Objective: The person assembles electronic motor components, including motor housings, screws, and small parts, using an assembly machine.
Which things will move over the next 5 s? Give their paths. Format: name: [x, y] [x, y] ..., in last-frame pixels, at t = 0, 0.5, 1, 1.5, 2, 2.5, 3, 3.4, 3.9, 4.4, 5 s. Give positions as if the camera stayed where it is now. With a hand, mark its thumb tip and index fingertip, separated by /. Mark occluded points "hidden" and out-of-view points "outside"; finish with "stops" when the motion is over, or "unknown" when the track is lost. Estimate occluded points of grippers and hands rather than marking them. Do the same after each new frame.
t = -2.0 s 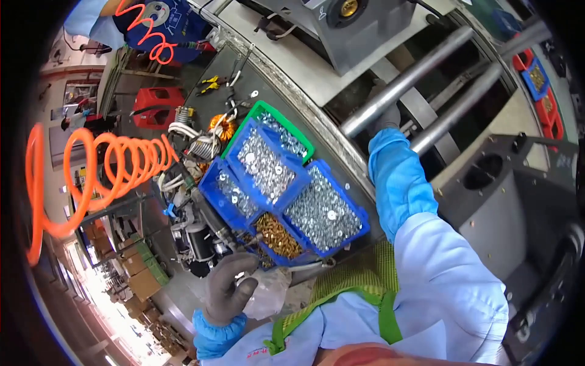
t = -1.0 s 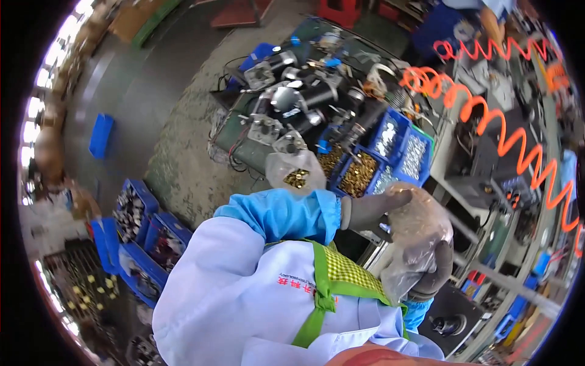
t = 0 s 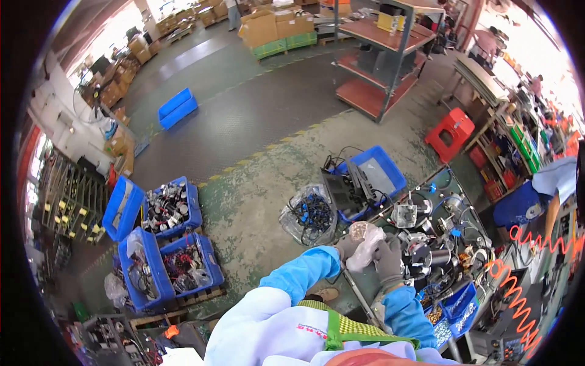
small clear plastic bag of brass parts: [365, 244] [365, 243] [361, 259] [365, 257] [367, 258] [370, 247] [372, 250] [371, 248] [378, 253] [374, 259] [374, 259]
left hand: [363, 247]/[361, 237] [376, 240]/[372, 230] [370, 234]/[369, 231] [366, 232]/[365, 233] [370, 240]/[369, 233] [368, 238]/[365, 233] [380, 253]/[377, 248] [360, 236]/[354, 231] [360, 247]/[354, 239] [325, 289]/[329, 283] outside
right hand: [382, 242]/[381, 236] [366, 265]/[371, 247] [371, 255]/[374, 236] [383, 246]/[384, 242] [379, 250]/[380, 243] [369, 258]/[365, 252] [367, 251]/[366, 249] [371, 253]/[374, 250] [380, 282]/[381, 278] outside/[420, 360] outside

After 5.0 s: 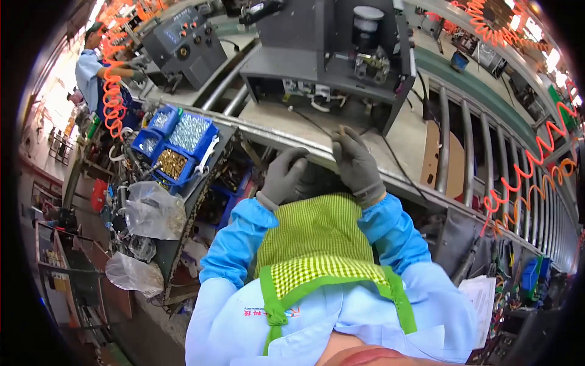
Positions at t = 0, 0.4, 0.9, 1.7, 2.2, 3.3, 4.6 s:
small brass bolt: [342, 131] [365, 106] hidden hidden hidden hidden hidden
left hand: [303, 163]/[305, 153] [349, 91]/[353, 73] [363, 84]/[371, 58] [369, 81]/[375, 59] [366, 87]/[371, 60] [156, 195]/[154, 196] [149, 141]/[149, 140]
right hand: [344, 138]/[339, 130] [368, 111]/[366, 106] [362, 114]/[363, 111] [359, 105]/[365, 97] [360, 103]/[365, 93] [372, 95]/[376, 87] [391, 103]/[391, 98]

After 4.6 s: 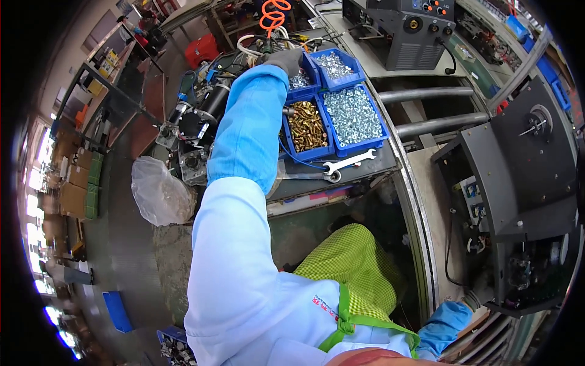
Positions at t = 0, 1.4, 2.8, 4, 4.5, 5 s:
left hand: [296, 65]/[297, 62] [297, 78]/[299, 76] [502, 278]/[509, 281] [506, 279]/[515, 282] [505, 284]/[514, 284] [509, 273]/[520, 275]
right hand: [494, 272]/[498, 268] [496, 266]/[503, 264] [479, 249]/[491, 247] [477, 253]/[489, 250] [472, 255]/[486, 251] [481, 251]/[492, 247]

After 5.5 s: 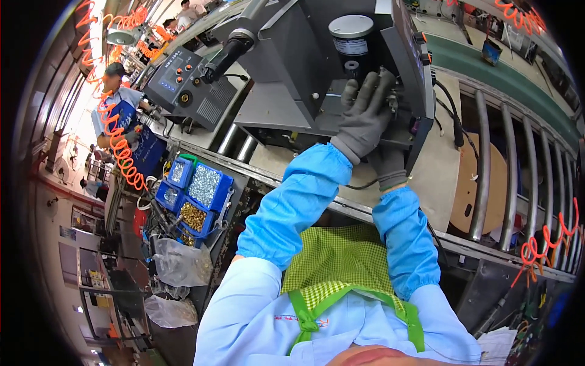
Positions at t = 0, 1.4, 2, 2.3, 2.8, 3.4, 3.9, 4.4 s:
left hand: [388, 118]/[391, 109] [398, 115]/[401, 96] [402, 127]/[404, 108] [403, 129]/[407, 106] [385, 130]/[386, 109] [404, 138]/[402, 116] [406, 140]/[410, 113] [407, 140]/[410, 114]

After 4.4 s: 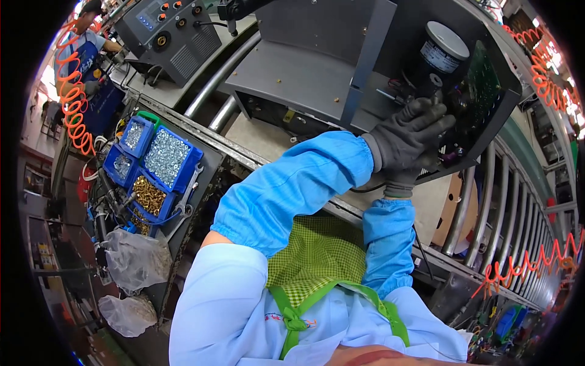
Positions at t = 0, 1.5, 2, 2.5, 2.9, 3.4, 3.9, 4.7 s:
left hand: [429, 159]/[442, 137] [434, 165]/[444, 129] [417, 148]/[423, 126] [415, 150]/[425, 127] [425, 160]/[446, 124] [419, 154]/[436, 130] [139, 221]/[136, 215] [174, 211]/[173, 202]

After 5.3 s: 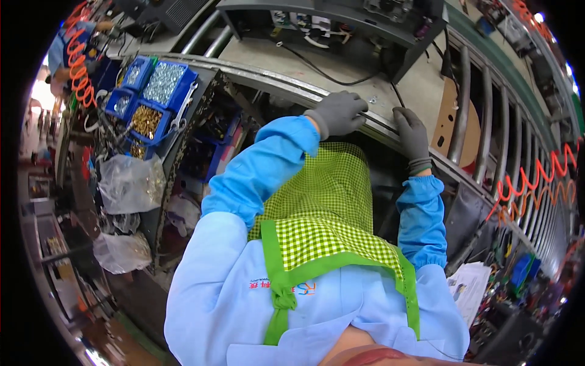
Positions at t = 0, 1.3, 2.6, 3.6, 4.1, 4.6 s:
left hand: [364, 118]/[363, 108] [383, 97]/[382, 95] [384, 99]/[385, 98] [130, 104]/[129, 103] [120, 79]/[114, 77] [327, 102]/[330, 91]
right hand: [403, 115]/[399, 112] [390, 102]/[392, 98] [393, 102]/[391, 95] [379, 97]/[379, 93] [387, 102]/[388, 95] [387, 108]/[389, 105]

